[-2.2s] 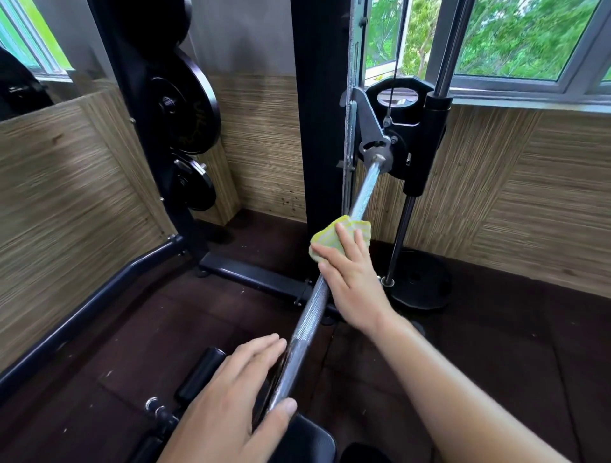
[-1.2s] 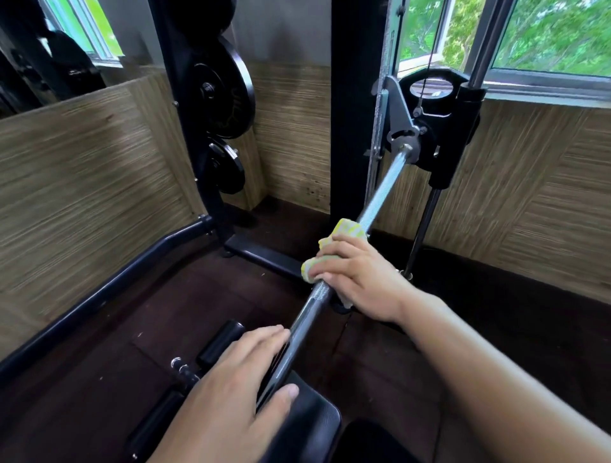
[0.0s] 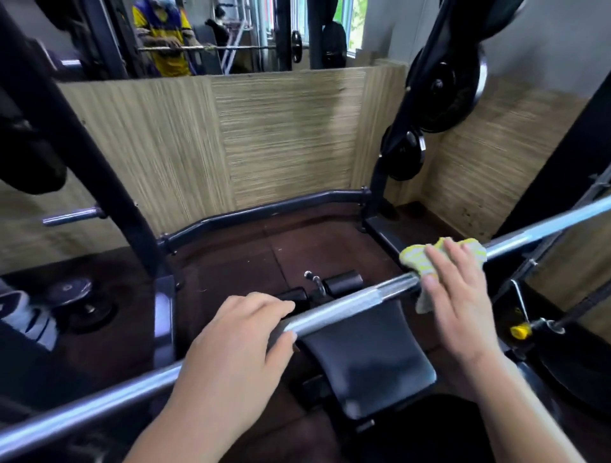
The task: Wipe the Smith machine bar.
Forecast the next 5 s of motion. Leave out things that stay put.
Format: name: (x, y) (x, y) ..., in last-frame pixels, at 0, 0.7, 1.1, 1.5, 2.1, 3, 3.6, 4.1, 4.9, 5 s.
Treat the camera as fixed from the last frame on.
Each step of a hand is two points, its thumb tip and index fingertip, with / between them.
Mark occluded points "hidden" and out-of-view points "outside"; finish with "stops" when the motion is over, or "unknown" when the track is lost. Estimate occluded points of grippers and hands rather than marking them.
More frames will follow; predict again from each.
yellow and grey striped towel: (437, 259) (339, 317) (310, 326) (242, 357) (197, 370) outside (104, 408) (317, 310) (498, 243) (493, 250)
left hand: (297, 332)/(301, 301) (257, 383)/(253, 364) (219, 405)/(212, 370) (187, 412)/(170, 371) (127, 450)/(109, 406) outside outside/(12, 458) (265, 393)/(272, 362) (350, 351)/(354, 320) (347, 351)/(351, 321)
right hand: (428, 273)/(427, 250) (321, 328)/(314, 295) (321, 342)/(318, 303) (242, 378)/(228, 337) (182, 399)/(168, 354) outside (100, 434)/(100, 377) (333, 325)/(336, 285) (493, 251)/(496, 230) (484, 253)/(490, 233)

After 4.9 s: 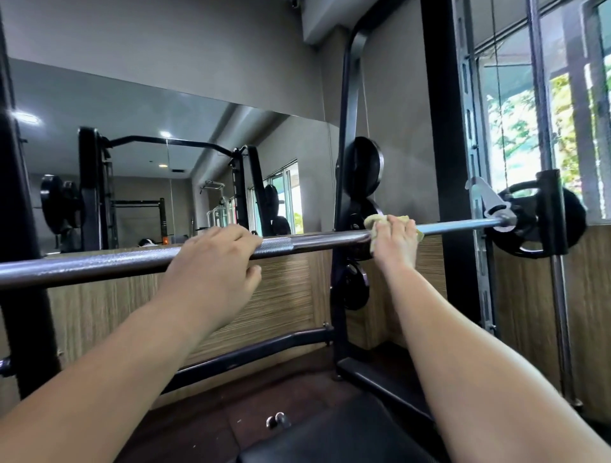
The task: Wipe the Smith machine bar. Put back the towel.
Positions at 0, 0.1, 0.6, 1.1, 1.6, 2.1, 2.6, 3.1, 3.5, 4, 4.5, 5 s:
yellow and grey striped towel: (390, 226) (387, 228) (231, 244) (171, 224) (50, 193) hidden hidden hidden hidden hidden hidden hidden
left hand: (259, 260)/(261, 235) (257, 261)/(258, 236) (197, 266)/(195, 241) (164, 198)/(159, 195) (6, 157)/(1, 141) unknown
right hand: (386, 226)/(388, 223) (378, 225)/(381, 222) (225, 238)/(223, 234) (173, 200)/(170, 227) (49, 156)/(40, 204) unknown

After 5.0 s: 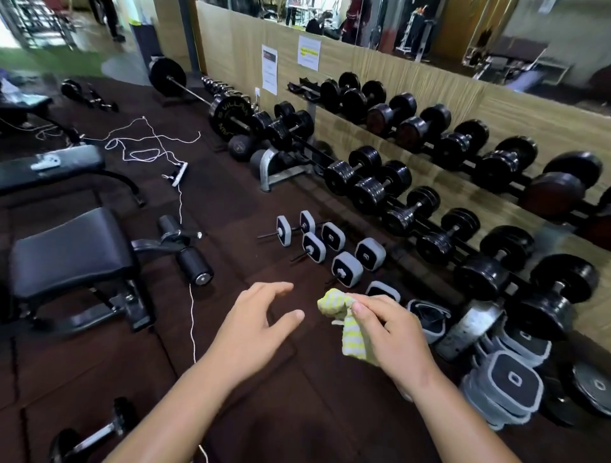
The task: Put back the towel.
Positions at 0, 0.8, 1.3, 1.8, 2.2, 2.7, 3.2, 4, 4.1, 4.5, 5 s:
yellow and grey striped towel: (347, 320) (305, 170) (273, 127) (236, 96) (227, 90) (209, 79) (157, 67) (108, 58) (100, 55) (63, 56) outside
left hand: (300, 310)/(295, 284) (286, 164)/(280, 157) (264, 128)/(260, 121) (222, 90)/(218, 86) (213, 82)/(208, 79) (199, 77)/(194, 74) (148, 62)/(143, 62) (102, 56)/(93, 55) (96, 53)/(86, 53) (59, 54)/(47, 56) outside
right hand: (355, 302)/(339, 293) (308, 163)/(299, 157) (277, 124)/(269, 119) (237, 89)/(231, 87) (228, 83)/(223, 82) (209, 74)/(204, 73) (155, 62)/(150, 62) (104, 53)/(98, 53) (97, 51)/(91, 51) (58, 54)/(52, 52) outside

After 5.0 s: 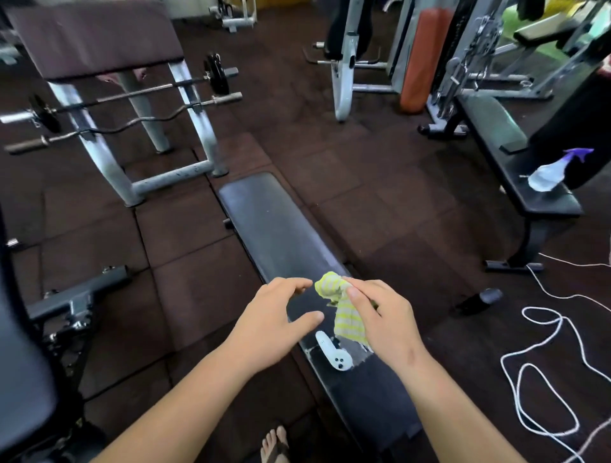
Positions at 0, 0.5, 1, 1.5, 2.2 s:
yellow and grey striped towel: (343, 305) (306, 257) (315, 253) (311, 272) (305, 266)
left hand: (318, 310)/(311, 279) (286, 259)/(282, 242) (301, 249)/(297, 239) (302, 265)/(298, 258) (288, 253)/(285, 245)
right hand: (350, 286)/(333, 277) (317, 251)/(305, 246) (322, 247)/(320, 248) (315, 271)/(316, 271) (310, 260)/(311, 259)

